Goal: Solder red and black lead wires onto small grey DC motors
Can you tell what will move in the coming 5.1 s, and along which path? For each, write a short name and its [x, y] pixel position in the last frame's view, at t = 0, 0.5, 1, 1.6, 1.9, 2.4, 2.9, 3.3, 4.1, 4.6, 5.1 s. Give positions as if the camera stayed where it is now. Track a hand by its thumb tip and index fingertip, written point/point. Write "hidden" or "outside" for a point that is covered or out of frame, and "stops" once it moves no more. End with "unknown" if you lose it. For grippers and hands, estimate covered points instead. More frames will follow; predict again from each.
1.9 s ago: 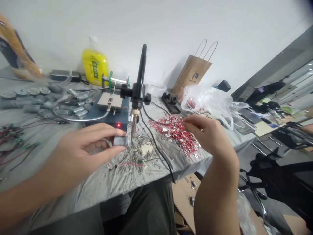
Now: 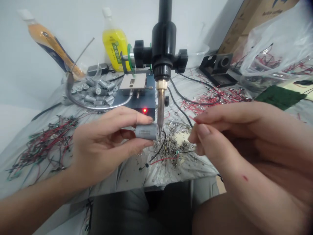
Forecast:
red lead wire: [196, 121] [170, 136] [168, 135] [167, 134] [168, 132] [168, 133] [168, 133] [167, 134] [167, 133] [167, 134] [171, 133]
left hand: [147, 141]/[156, 121] [146, 141]/[155, 120] [148, 142]/[157, 120] [147, 142]/[157, 121] [150, 143]/[157, 122] [149, 142]/[156, 120] [151, 142]/[158, 122] [150, 142]/[158, 121] [147, 141]/[156, 121] [151, 142]/[160, 122] [153, 144]/[155, 125]
right hand: [199, 129]/[193, 118] [182, 130]/[177, 144] [179, 135]/[176, 145] [184, 133]/[177, 143] [183, 132]/[179, 139] [179, 133]/[177, 140] [180, 132]/[176, 140] [178, 134]/[175, 142] [179, 135]/[174, 142] [180, 135]/[172, 140] [181, 133]/[173, 138]

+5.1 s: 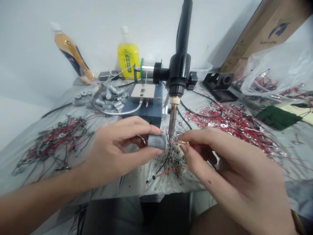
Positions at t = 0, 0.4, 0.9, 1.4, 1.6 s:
left hand: [160, 151]/[164, 135] [161, 150]/[163, 139] stops
right hand: [188, 144]/[181, 148] [195, 142]/[190, 148] [197, 147]/[195, 153] [196, 148]/[193, 154] [200, 150]/[196, 157]

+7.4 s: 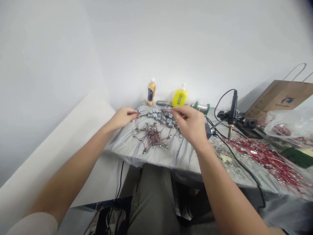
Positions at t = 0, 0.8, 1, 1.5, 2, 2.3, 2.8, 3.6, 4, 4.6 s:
black and red lead wire assembly: [167, 111] [172, 71] [168, 66] [158, 103] [163, 99] [169, 90] [172, 96] [188, 114] [203, 117] [197, 143]
red and black wires with small circuit board: [137, 116] [129, 93] [127, 92] [139, 106] [149, 128] hidden hidden hidden hidden hidden
left hand: [140, 112]/[138, 111] [132, 88]/[131, 93] [131, 91]/[131, 93] [141, 107]/[142, 108] [153, 126]/[150, 125] [156, 122]/[154, 121] [168, 121]/[169, 112] [181, 135]/[181, 126] [182, 134]/[180, 127] [184, 136]/[179, 126]
right hand: [170, 110]/[172, 111] [179, 78]/[173, 81] [173, 76]/[167, 79] [168, 95]/[165, 100] [167, 94]/[163, 98] [172, 87]/[168, 91] [175, 91]/[173, 94] [198, 90]/[196, 95] [223, 106]/[218, 108] [215, 142]/[213, 145]

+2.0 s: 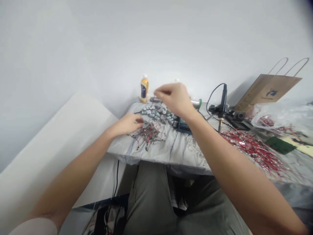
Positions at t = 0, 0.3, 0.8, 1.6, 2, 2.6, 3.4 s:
black and red lead wire assembly: [155, 95] [160, 85] [164, 92] [180, 109] [194, 112] [189, 138] [178, 138]
left hand: [147, 123]/[144, 122] [149, 119]/[147, 118] [161, 117]/[162, 108] [174, 131]/[174, 122] [174, 130]/[173, 123] [176, 132]/[171, 122] [175, 150]/[172, 125]
right hand: [159, 90]/[155, 95] [163, 82]/[160, 86] [166, 86]/[164, 89] [189, 85]/[187, 90] [213, 99]/[208, 102] [205, 136]/[204, 139] [190, 123]/[180, 124]

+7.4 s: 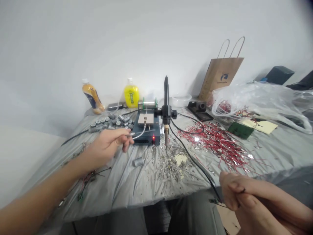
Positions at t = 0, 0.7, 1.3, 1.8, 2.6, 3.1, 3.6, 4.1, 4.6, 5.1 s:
black and red lead wire assembly: hidden [223, 177] [212, 170] [209, 169] [214, 168] [214, 170] [208, 169] stops
left hand: [128, 132]/[130, 145] [124, 142]/[128, 150] [127, 143]/[123, 153] [126, 146]/[124, 157] [128, 145]/[124, 157] [130, 145]/[127, 157] [130, 147]/[127, 158] [130, 147]/[128, 158] [131, 146]/[129, 157] [128, 125]/[130, 135]

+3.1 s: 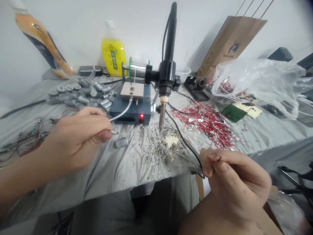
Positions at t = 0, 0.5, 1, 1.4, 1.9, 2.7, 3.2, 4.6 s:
small grey DC motor: [121, 142] [121, 142] [121, 142] [121, 142] [121, 142] [126, 143] [140, 135] [149, 136]
black and red lead wire assembly: [218, 160] [210, 158] [208, 157] [210, 158] [211, 159] [235, 123] [175, 140] [172, 135]
flexible metal solder feed tube: [114, 118] [116, 118] [116, 117] [116, 117] [109, 111] stops
left hand: [105, 126]/[100, 142] [105, 128]/[101, 144] [105, 128]/[102, 143] [107, 126]/[102, 142] [98, 92]/[105, 110] [121, 146]/[122, 146] [139, 139]/[143, 132] [153, 144]/[152, 129]
right hand: [214, 162]/[215, 158] [207, 160]/[208, 155] [206, 160]/[205, 155] [206, 161]/[207, 156] [207, 159]/[209, 155] [239, 128]/[234, 115] [182, 142]/[179, 147] [183, 136]/[179, 140]

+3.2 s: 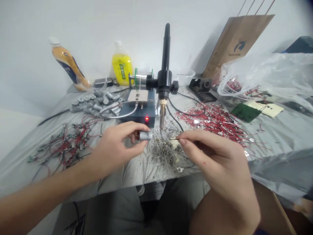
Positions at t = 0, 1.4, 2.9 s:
small grey DC motor: [145, 136] [152, 136] [151, 136]
black and red lead wire assembly: [176, 139] [173, 134] [169, 136]
left hand: [144, 139]/[148, 133] [156, 143]/[155, 129] [155, 141]/[156, 129]
right hand: [184, 141]/[180, 145] [183, 135]/[179, 138] [178, 138]/[176, 141]

